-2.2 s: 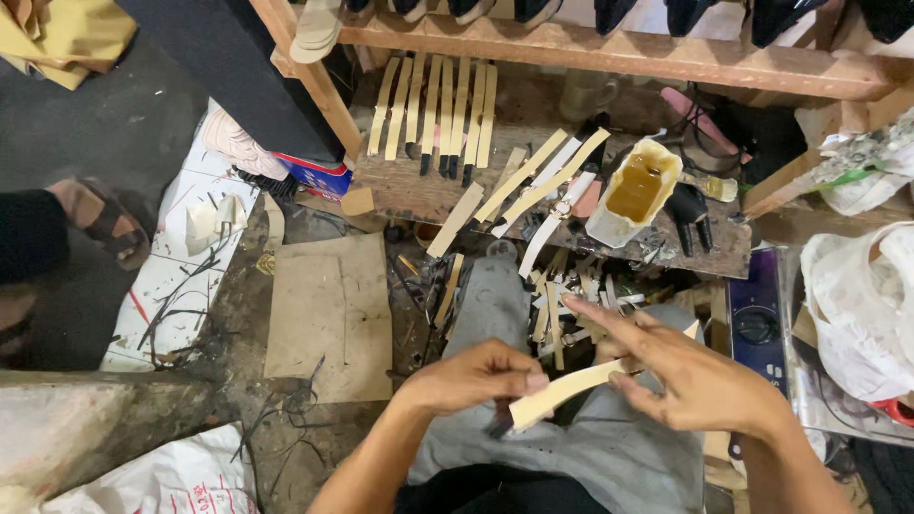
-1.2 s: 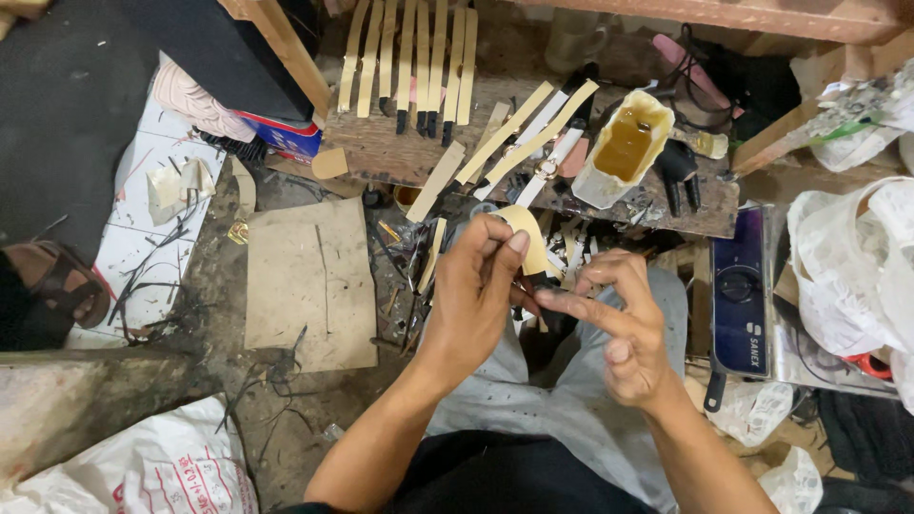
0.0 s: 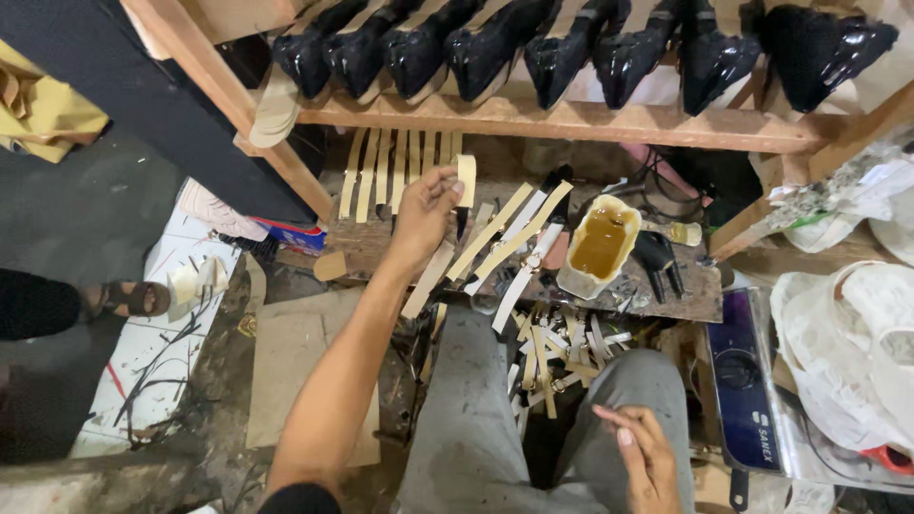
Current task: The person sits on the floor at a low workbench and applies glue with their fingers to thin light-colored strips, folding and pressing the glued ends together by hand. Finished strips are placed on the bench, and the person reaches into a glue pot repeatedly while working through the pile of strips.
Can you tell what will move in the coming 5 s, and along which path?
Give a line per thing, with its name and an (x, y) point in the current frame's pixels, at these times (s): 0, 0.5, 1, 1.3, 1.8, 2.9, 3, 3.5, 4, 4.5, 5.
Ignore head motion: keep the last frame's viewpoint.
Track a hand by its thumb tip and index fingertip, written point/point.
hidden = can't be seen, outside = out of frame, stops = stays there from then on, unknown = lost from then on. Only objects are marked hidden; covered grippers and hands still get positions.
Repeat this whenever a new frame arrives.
cream strap with black tip and buckle: (491, 230) (491, 230) (491, 230) (491, 230) (506, 227) (511, 291) (519, 289) (530, 299) (522, 298) (536, 372) (567, 422)
left hand: (465, 183)/(465, 167) (455, 201)/(459, 195) (436, 216)/(437, 206) (472, 252)/(465, 243) (512, 260)/(508, 253) (518, 320)/(524, 315) (531, 321)/(536, 319) (538, 326)/(544, 324) (529, 323)/(535, 323) (578, 418)/(581, 398) (535, 440)/(551, 464)
right hand: (626, 432)/(602, 412) (621, 448)/(609, 430) (606, 440)/(600, 412) (605, 429)/(599, 401) (617, 411)/(624, 381) (677, 397)/(604, 362) (682, 421)/(594, 374) (651, 439)/(570, 382) (676, 453)/(577, 416) (577, 376)/(621, 276) (628, 405)/(594, 319)

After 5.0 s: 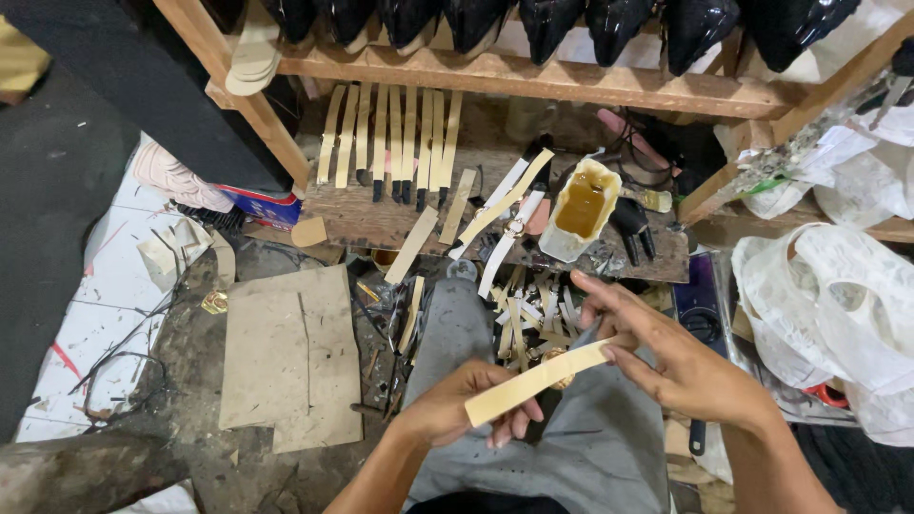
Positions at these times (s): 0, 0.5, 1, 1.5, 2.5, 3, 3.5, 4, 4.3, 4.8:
cream strap with black tip and buckle: (550, 373) (547, 359) (526, 289) (514, 290) (412, 195) (367, 106) (373, 105) stops
cream strap with black tip and buckle: (510, 198) (510, 198) (510, 198) (510, 198) (510, 198) (510, 198) (510, 198) (510, 198) (518, 195) (494, 236)
left hand: (517, 395)/(531, 418) (534, 375)/(536, 384) (531, 315)/(537, 332) (514, 307)/(522, 326) (420, 213)/(427, 212) (357, 91)/(351, 81) (400, 95)/(398, 98) (450, 224)/(446, 226) (484, 241)/(472, 226) (484, 270)/(486, 274)
right hand: (606, 357)/(576, 276) (607, 344)/(606, 293) (609, 421)/(553, 348) (588, 427)/(541, 383) (609, 360)/(595, 338) (648, 391)/(642, 373) (654, 417)/(652, 396) (635, 421)/(642, 399) (629, 412)/(634, 389) (623, 324)/(642, 286)

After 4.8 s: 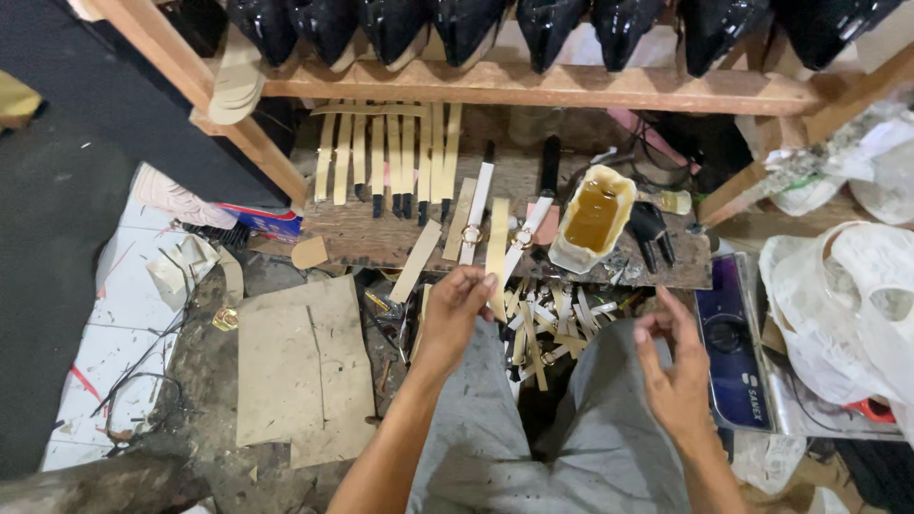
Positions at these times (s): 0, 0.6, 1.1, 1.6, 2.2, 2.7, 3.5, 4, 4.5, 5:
cream strap with black tip and buckle: (497, 254) (425, 373) (562, 318) (564, 319) (609, 345) (591, 352) (555, 332) (520, 379) (537, 411) (455, 317)
left hand: (490, 281)/(493, 284) (412, 385)/(416, 380) (544, 328)/(545, 341) (547, 330)/(536, 311) (555, 346)/(549, 363) (583, 345)/(575, 361) (554, 332)/(549, 349) (575, 397)/(576, 383) (520, 428)/(524, 442) (458, 339)/(466, 348)
right hand: (640, 333)/(659, 292) (576, 235)/(606, 238) (751, 458)/(629, 371) (570, 441)/(612, 346) (699, 493)/(646, 405) (686, 475)/(608, 392) outside/(607, 444) (591, 390)/(593, 281) (573, 339)/(555, 269) (568, 224)/(595, 219)

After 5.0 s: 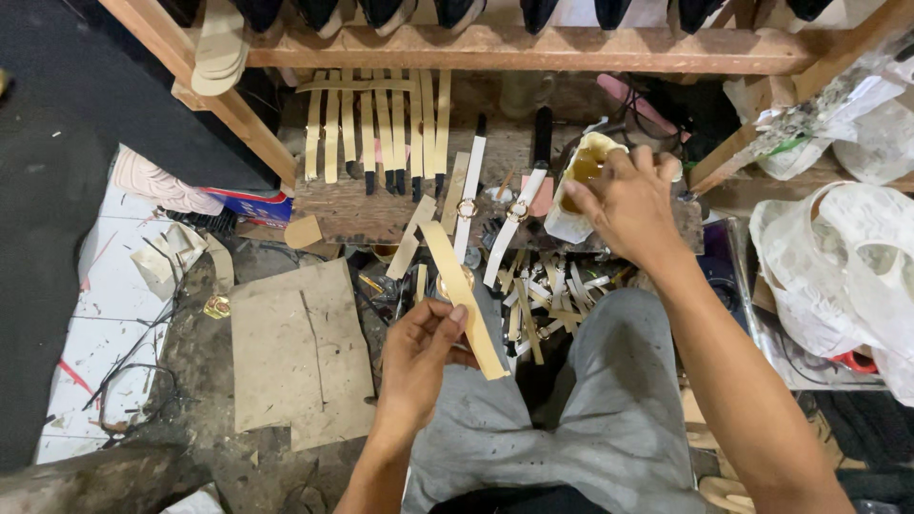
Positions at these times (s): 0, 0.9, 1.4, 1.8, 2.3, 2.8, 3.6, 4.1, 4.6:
cream strap with black tip and buckle: (457, 286) (517, 247) (507, 250) (499, 250) (374, 152) (331, 103) (353, 103) stops
white and cream strap with gold buckle: (467, 207) (467, 207) (467, 207) (467, 207) (467, 207) (467, 207) (467, 207) (463, 204) (451, 288)
left hand: (458, 312)/(466, 320) (523, 282)/(522, 296) (507, 276)/(511, 289) (500, 275)/(505, 291) (395, 176)/(399, 174) (346, 97)/(347, 95) (457, 197)/(451, 200) (464, 224)/(458, 219) (469, 334)/(461, 308)
right hand: (562, 195)/(587, 191) (637, 367)/(541, 317) (676, 377)/(560, 347) (633, 350)/(542, 324) (624, 330)/(586, 314) (644, 388)/(628, 363) (617, 384)/(608, 360) (613, 389)/(607, 360) (612, 261)/(624, 220)

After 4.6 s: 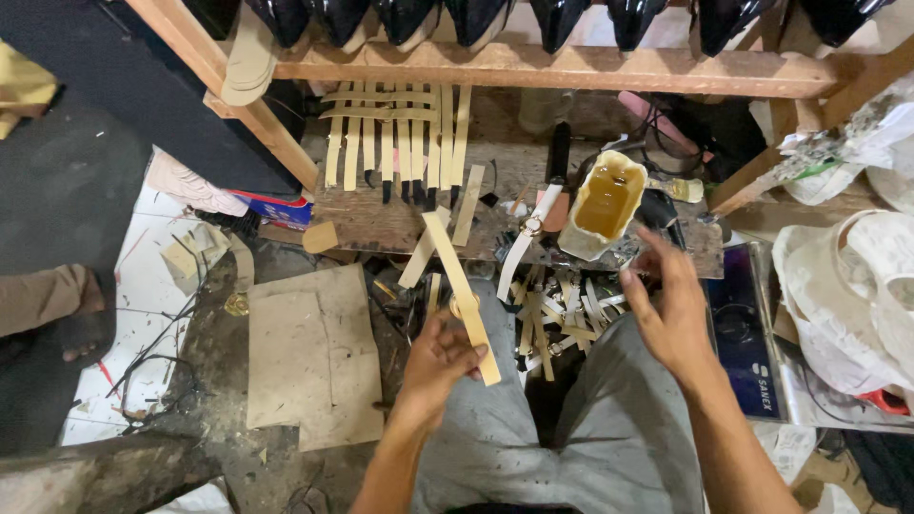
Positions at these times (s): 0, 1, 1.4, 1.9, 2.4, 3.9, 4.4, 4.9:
white and cream strap with gold buckle: (463, 300) (460, 321) (488, 291) (516, 302) (511, 299) (494, 280) (570, 402) (551, 331)
left hand: (480, 346)/(472, 319) (477, 321)/(488, 323) (503, 310)/(512, 315) (512, 319)/(524, 320) (513, 306)/(518, 320) (506, 326)/(508, 329) (504, 379)/(522, 422) (528, 342)/(535, 343)
right hand: (627, 279)/(641, 239) (605, 249)/(607, 240) (644, 383)/(551, 332) (549, 363)/(585, 270) (632, 392)/(552, 343) (589, 349)/(586, 285) (583, 383)/(569, 296) (600, 360)/(606, 311)

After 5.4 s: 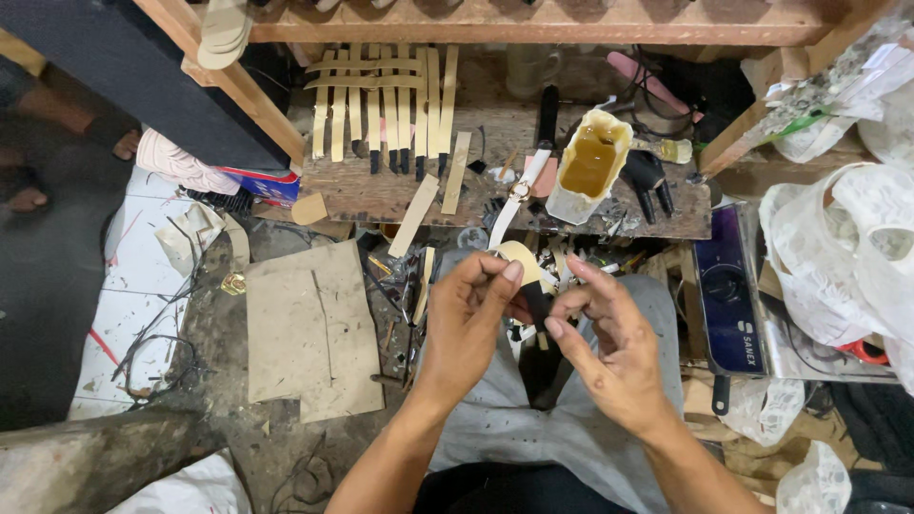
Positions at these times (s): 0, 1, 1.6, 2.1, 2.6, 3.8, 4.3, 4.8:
white and cream strap with gold buckle: (518, 258) (512, 248) (502, 251) (388, 176) (321, 76) (353, 98) stops
white and cream strap with gold buckle: (520, 190) (520, 190) (520, 190) (520, 190) (520, 190) (520, 190) (520, 190) (504, 229)
left hand: (513, 269)/(520, 280) (515, 268)/(519, 278) (503, 267)/(505, 277) (407, 208)/(410, 211) (345, 84)/(346, 95) (421, 190)/(422, 183) (476, 221)/(467, 219) (501, 253)/(500, 248)
right hand: (555, 328)/(571, 261) (584, 343)/(556, 320) (578, 322)/(553, 314) (612, 323)/(605, 296) (639, 339)/(641, 317) (630, 340)/(637, 314) stops

